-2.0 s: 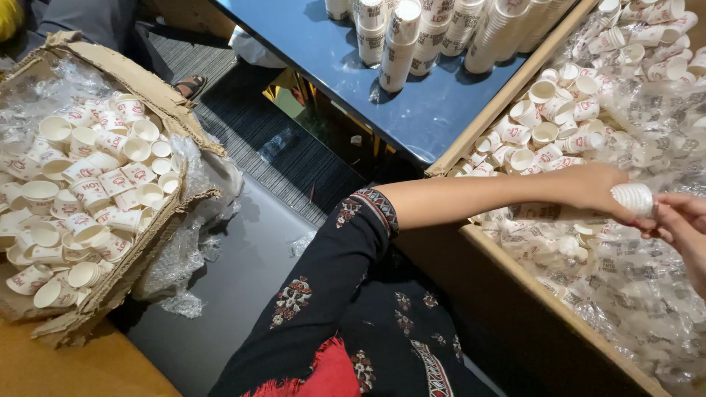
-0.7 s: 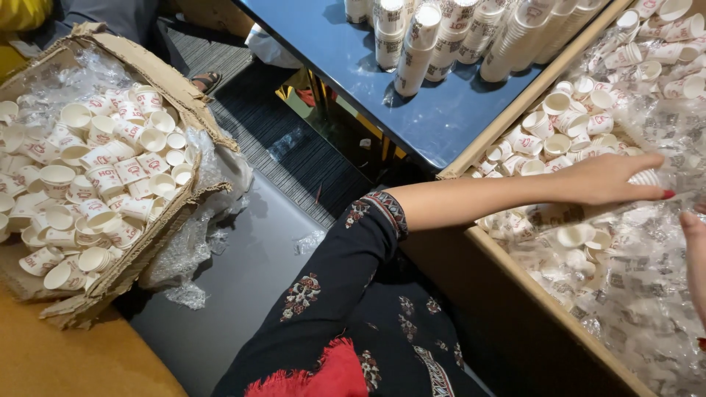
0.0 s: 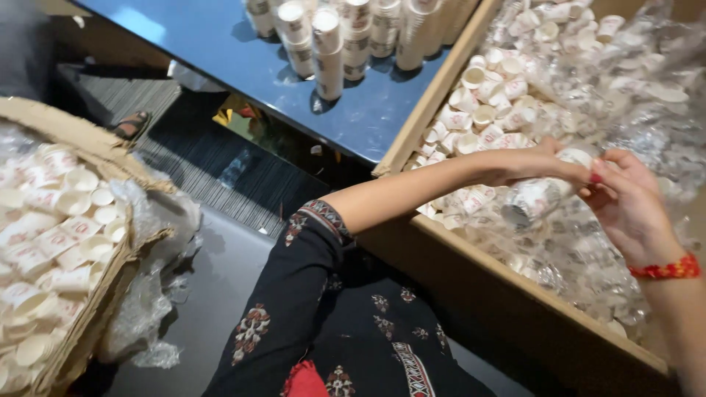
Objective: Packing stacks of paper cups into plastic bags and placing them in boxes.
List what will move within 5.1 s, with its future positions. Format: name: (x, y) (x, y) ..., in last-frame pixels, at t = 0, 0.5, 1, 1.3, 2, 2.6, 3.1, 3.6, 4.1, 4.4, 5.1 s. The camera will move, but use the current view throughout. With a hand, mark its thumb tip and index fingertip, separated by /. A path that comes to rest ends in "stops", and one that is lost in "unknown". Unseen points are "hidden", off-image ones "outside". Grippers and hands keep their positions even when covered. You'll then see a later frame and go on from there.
stack of paper cups in plastic sleeve: (546, 190) (518, 200) (546, 195) (588, 163) (345, 27) (303, 60) stops
stack of white printed paper cups: hidden hidden hidden hidden hidden hidden hidden hidden (501, 184) (506, 189) (460, 149)
left hand: (585, 171)/(586, 159) (554, 207)/(562, 175) (576, 164)/(566, 182) (560, 156)/(574, 136) (372, 34)/(323, 16) (310, 90)/(263, 72) (467, 201)/(473, 182) (461, 212)/(470, 186) (465, 208)/(477, 174) (493, 210)/(493, 176) (470, 158)/(460, 146)
right hand: (600, 162)/(601, 156) (567, 185)/(563, 179) (578, 159)/(564, 159) (587, 165)/(578, 157) (561, 163)/(546, 161) (549, 177)/(533, 175) (469, 246)/(458, 238) (502, 222)/(494, 209) (497, 204)/(504, 194) (529, 173)/(510, 186) unknown

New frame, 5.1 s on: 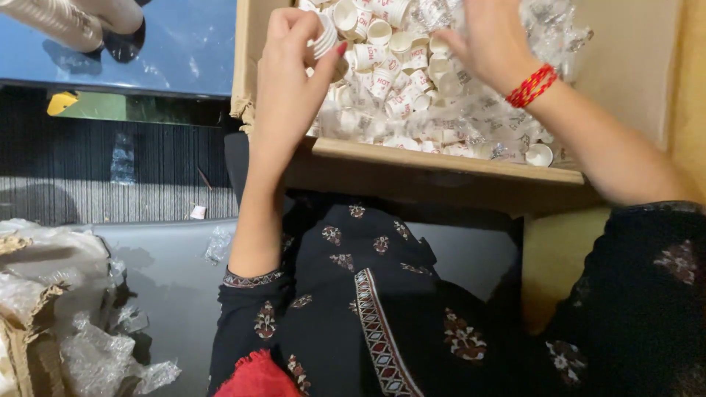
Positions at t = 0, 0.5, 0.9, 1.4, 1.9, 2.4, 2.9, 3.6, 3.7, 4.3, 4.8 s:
stack of white printed paper cups: (318, 35) (348, 93) (343, 86) (353, 72) (345, 66) (332, 81) (331, 77) (381, 45) (379, 45) (355, 56) (371, 83)
left hand: (336, 43)/(316, 31) (355, 106)/(339, 72) (355, 101)/(337, 65) (356, 99)/(342, 57) (346, 91)/(336, 56) (339, 98)/(321, 74) (337, 96)/(324, 64) (379, 84)/outside (384, 87)/outside (367, 87)/(342, 6) (373, 112)/(365, 13)

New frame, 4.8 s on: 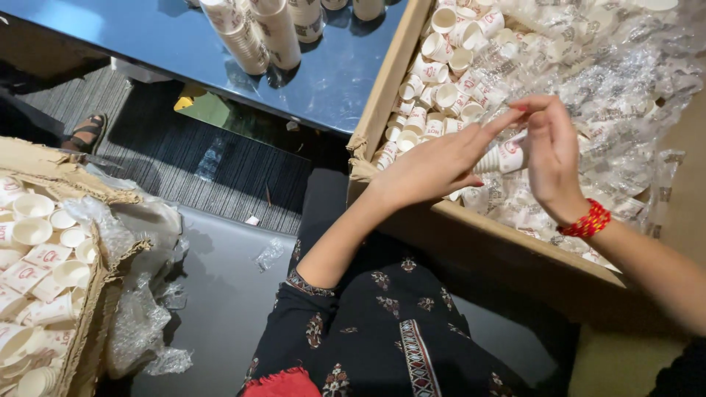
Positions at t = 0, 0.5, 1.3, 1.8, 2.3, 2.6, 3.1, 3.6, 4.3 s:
stack of white printed paper cups: (492, 158) (483, 148) (470, 151) (470, 151) (468, 145) (469, 140) (489, 129) (473, 144) (464, 146)
left hand: (484, 181)/(511, 107) (484, 177)/(512, 114) (464, 171)/(483, 127) (461, 169)/(480, 126) (458, 164)/(477, 125) (467, 165)/(483, 121) (459, 160)/(499, 98) (453, 163)/(496, 106) (440, 167)/(479, 122)
right hand: (542, 111)/(520, 108) (537, 97)/(497, 79) (459, 208)/(450, 204) (459, 207)/(455, 203) (457, 196)/(459, 189) (469, 150)/(473, 145) (497, 122)/(485, 118) (471, 157)/(458, 156) (504, 215)/(507, 181)

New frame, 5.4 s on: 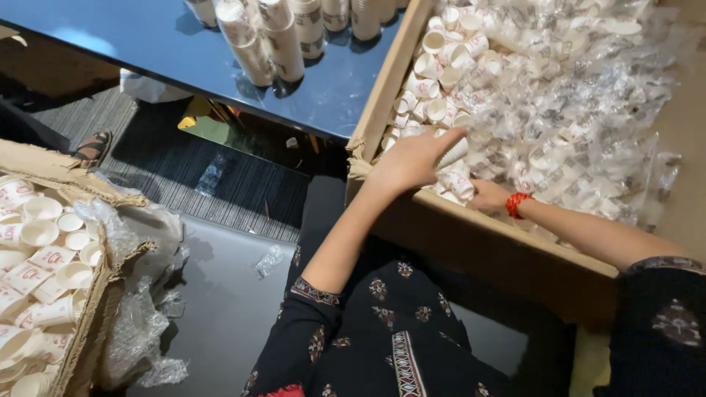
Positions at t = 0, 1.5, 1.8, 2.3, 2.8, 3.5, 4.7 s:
stack of white printed paper cups: (450, 152) (454, 145) (456, 134) (468, 124) (499, 149) (491, 153) (485, 142)
left hand: (431, 170)/(465, 131) (447, 165)/(467, 112) (448, 163)/(457, 95) (462, 145)/(470, 87) (473, 156)/(494, 111) (471, 158)/(513, 121) (458, 157)/(493, 117)
right hand: (464, 206)/(457, 187) (502, 134)/(490, 94) (477, 138)/(477, 90) (493, 143)/(483, 97) (511, 82)/(492, 76) (487, 107)/(465, 98) (510, 111)/(500, 97)

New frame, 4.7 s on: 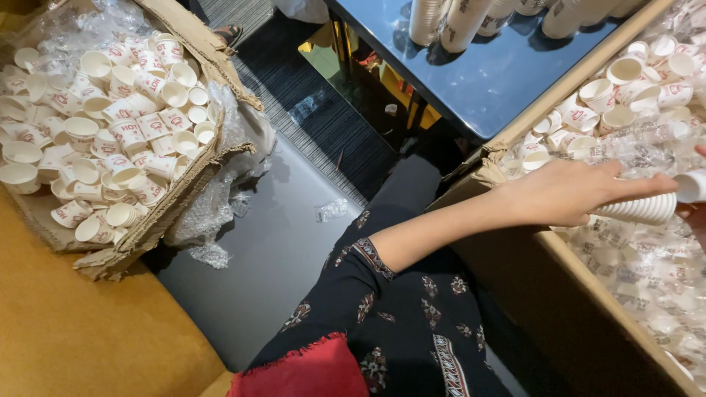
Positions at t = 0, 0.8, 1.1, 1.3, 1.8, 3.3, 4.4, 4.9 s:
stack of white printed paper cups: (637, 206) (634, 192) (633, 191) (628, 203) (585, 213) (479, 43) (474, 46) (474, 46)
left hand: (586, 205)/(672, 186) (601, 187)/(681, 168) (595, 193)/(659, 157) (595, 208)/(655, 158) (652, 206)/(659, 141) (481, 63)/(463, 27) (589, 184)/(596, 131) (581, 185)/(580, 169)
right hand: (679, 186)/(673, 164) (673, 176)/(646, 149) (645, 182)/(635, 162) (629, 211)/(626, 183) (575, 240)/(572, 226) (550, 220)/(551, 192) (657, 170)/(650, 168) (603, 195)/(622, 147)

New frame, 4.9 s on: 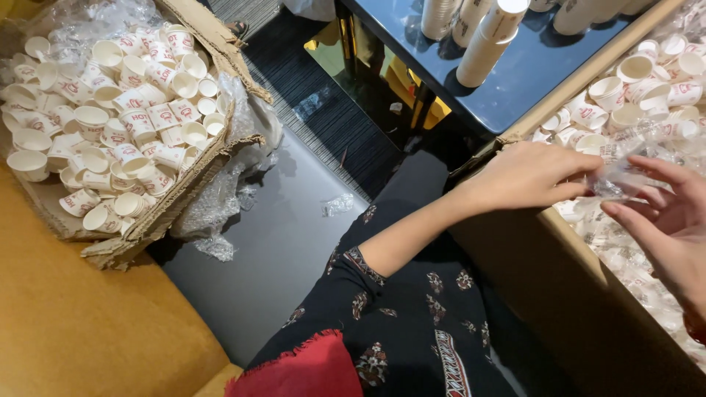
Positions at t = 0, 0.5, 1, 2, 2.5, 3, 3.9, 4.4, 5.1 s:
stack of white printed paper cups: (490, 43) (490, 43) (490, 43) (490, 43) (490, 43) (490, 43) (490, 43) (490, 43) (473, 116)
clear plastic bag: (620, 180) (630, 168) (633, 151) (468, 264) (459, 258) (460, 247) (530, 17) (496, 39) (466, 135)
left hand: (591, 193)/(590, 177) (592, 178)/(592, 159) (603, 164)/(618, 149) (469, 178)/(465, 175) (455, 150)/(451, 150) (420, 130)/(417, 131) (470, 9)/(462, 25) (460, 57)/(451, 66) (448, 67)/(440, 71)
right hand: (614, 204)/(635, 156) (674, 202)/(669, 201) (612, 199)/(629, 161) (475, 169)/(468, 165) (493, 162)/(486, 158) (491, 170)/(468, 150) (531, 25)/outside (505, 47)/(500, 44) (471, 68)/(478, 61)

